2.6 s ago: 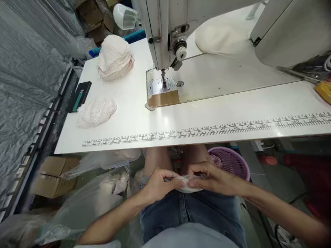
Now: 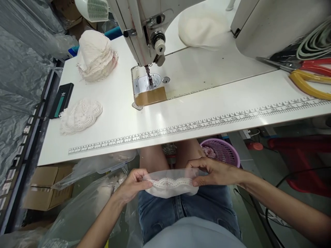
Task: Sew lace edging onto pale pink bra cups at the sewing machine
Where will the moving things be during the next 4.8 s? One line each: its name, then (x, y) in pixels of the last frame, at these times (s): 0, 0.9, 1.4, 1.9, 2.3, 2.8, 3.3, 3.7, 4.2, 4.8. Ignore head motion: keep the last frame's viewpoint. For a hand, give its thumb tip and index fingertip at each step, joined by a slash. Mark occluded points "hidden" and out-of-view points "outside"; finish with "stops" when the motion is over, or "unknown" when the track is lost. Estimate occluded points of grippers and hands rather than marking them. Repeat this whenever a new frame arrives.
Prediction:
sheer pale pink lace piece: (170, 184) (163, 185) (164, 187) (164, 184) (166, 187) (164, 187) (160, 186) (167, 185) (172, 180) (174, 175)
left hand: (153, 183)/(149, 185) (142, 190)/(138, 191) (142, 193)/(138, 195) (143, 193)/(139, 193) (147, 193)/(144, 193) (152, 194)/(152, 192) (157, 189)/(155, 189) (160, 188)/(159, 187) (174, 181)/(172, 180) (173, 180)/(173, 172)
right hand: (194, 186)/(189, 181) (185, 183)/(181, 180) (186, 177)/(184, 183) (186, 170)/(185, 177) (189, 174)/(186, 180) (177, 187)/(178, 188) (171, 191)/(173, 191) (177, 190)/(176, 192) (178, 188)/(179, 185) (176, 176)/(184, 179)

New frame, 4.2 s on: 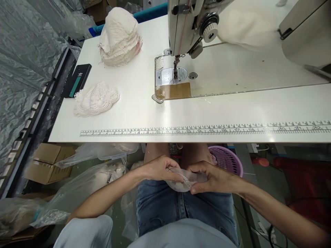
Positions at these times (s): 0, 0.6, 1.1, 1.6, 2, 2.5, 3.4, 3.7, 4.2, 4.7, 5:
sheer pale pink lace piece: (183, 180) (185, 176) (188, 175) (184, 179) (185, 179) (187, 181) (181, 173) (185, 164) (183, 172) (182, 172) (185, 174)
left hand: (186, 182)/(182, 180) (184, 181)/(183, 172) (185, 175)/(184, 173) (187, 177)/(187, 179) (189, 180)/(188, 178) (189, 179)/(187, 181) (184, 165)/(181, 166) (179, 164)/(186, 165) (169, 165)/(176, 171) (174, 168)/(180, 172) (181, 176)/(182, 180)
right hand: (190, 190)/(189, 187) (189, 178)/(195, 182) (193, 176)/(197, 182) (186, 181)/(192, 182) (187, 179)/(193, 181) (189, 186)/(195, 187) (182, 176)/(182, 165) (187, 165)/(186, 165) (192, 168)/(192, 172) (191, 166)/(193, 171) (192, 172)/(193, 173)

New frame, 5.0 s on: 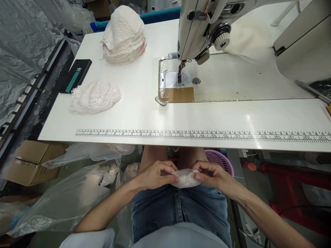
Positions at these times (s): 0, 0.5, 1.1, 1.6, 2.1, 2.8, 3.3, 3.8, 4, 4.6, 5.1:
sheer pale pink lace piece: (186, 178) (183, 184) (183, 183) (181, 183) (183, 182) (186, 183) (179, 183) (179, 184) stops
left hand: (182, 180)/(182, 184) (177, 188)/(179, 184) (178, 189)/(179, 184) (171, 189)/(175, 185) (172, 191)/(175, 187) (183, 191)/(182, 186) (177, 193)/(177, 188) (178, 187)/(174, 188) (179, 190)/(175, 188) (178, 194)/(177, 188) (183, 190)/(176, 189)
right hand: (193, 176)/(192, 177) (189, 188)/(186, 186) (187, 190)/(184, 185) (189, 184)/(187, 182) (192, 181)/(193, 181) (184, 186)/(185, 186) (182, 190)/(182, 189) (182, 185)/(189, 187) (183, 187)/(188, 188) (180, 186)/(184, 192) (181, 191)/(185, 189)

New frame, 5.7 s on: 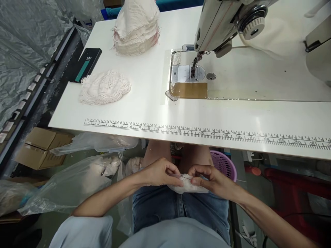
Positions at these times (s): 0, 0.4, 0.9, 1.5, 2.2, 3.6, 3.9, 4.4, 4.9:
sheer pale pink lace piece: (186, 184) (186, 182) (185, 181) (183, 182) (181, 181) (207, 180) (198, 179) (208, 190) (208, 182)
left hand: (186, 187)/(181, 184) (186, 187)/(178, 183) (188, 184)/(178, 181) (188, 187)/(177, 183) (181, 179)/(185, 172) (209, 177)/(200, 172) (208, 179)/(196, 175) (220, 194)/(200, 183) (219, 185)/(203, 180)
right hand: (190, 181)/(192, 184) (194, 188)/(192, 177) (190, 186)/(188, 181) (186, 176)/(187, 182) (188, 177)/(190, 181) (227, 170)/(219, 172) (212, 176)/(209, 177) (220, 180)/(223, 191) (234, 186)/(225, 184)

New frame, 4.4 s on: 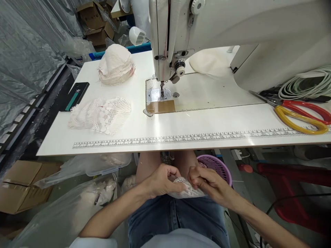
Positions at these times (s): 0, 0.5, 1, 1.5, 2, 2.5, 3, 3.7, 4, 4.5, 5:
sheer pale pink lace piece: (185, 189) (187, 182) (186, 186) (184, 186) (181, 185) (182, 188) (180, 187) (177, 188) (179, 188) (174, 189) (153, 130)
left hand: (192, 189)/(180, 185) (193, 182)/(183, 182) (192, 185)/(183, 184) (193, 184)/(185, 187) (189, 193)/(181, 186) (185, 187)/(178, 189) (184, 187)/(176, 188) (174, 192)/(175, 188) (175, 193)/(178, 188) (176, 186)/(172, 188) (162, 108)/(154, 106)
right hand: (193, 178)/(198, 188) (207, 181)/(200, 182) (207, 173)/(205, 175) (193, 184)/(189, 182) (184, 179)/(190, 190) (184, 180)/(186, 187) (181, 180)/(186, 187) (181, 181)/(186, 187) (181, 181)/(186, 187) (176, 180)/(183, 187) (168, 103)/(173, 109)

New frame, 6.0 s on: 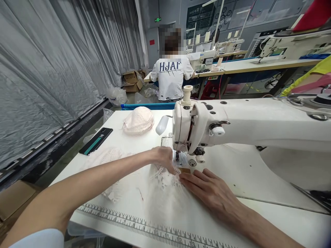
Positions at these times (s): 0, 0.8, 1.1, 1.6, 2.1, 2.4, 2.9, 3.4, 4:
sheer pale pink lace piece: (165, 193) (167, 178) (166, 177) (167, 176) (171, 172) (173, 169) (181, 215) (173, 209) outside
pale pink lace piece with red mark: (106, 163) (106, 163) (106, 163) (106, 163) (106, 163) (106, 163) (106, 163) (122, 171) (157, 233)
left hand: (174, 174)/(167, 168) (166, 161)/(178, 163) (165, 161)/(177, 159) (165, 163)/(177, 159) (167, 161)/(177, 155) (166, 160)/(175, 153) (168, 205)/(180, 190) (132, 160)/(133, 151) outside/(161, 245)
right hand: (193, 183)/(181, 182) (191, 174)/(178, 170) (194, 174)/(178, 167) (194, 173)/(179, 166) (193, 173)/(180, 167) (188, 172)/(184, 165) (184, 178)/(185, 176) (186, 181)/(189, 187) outside

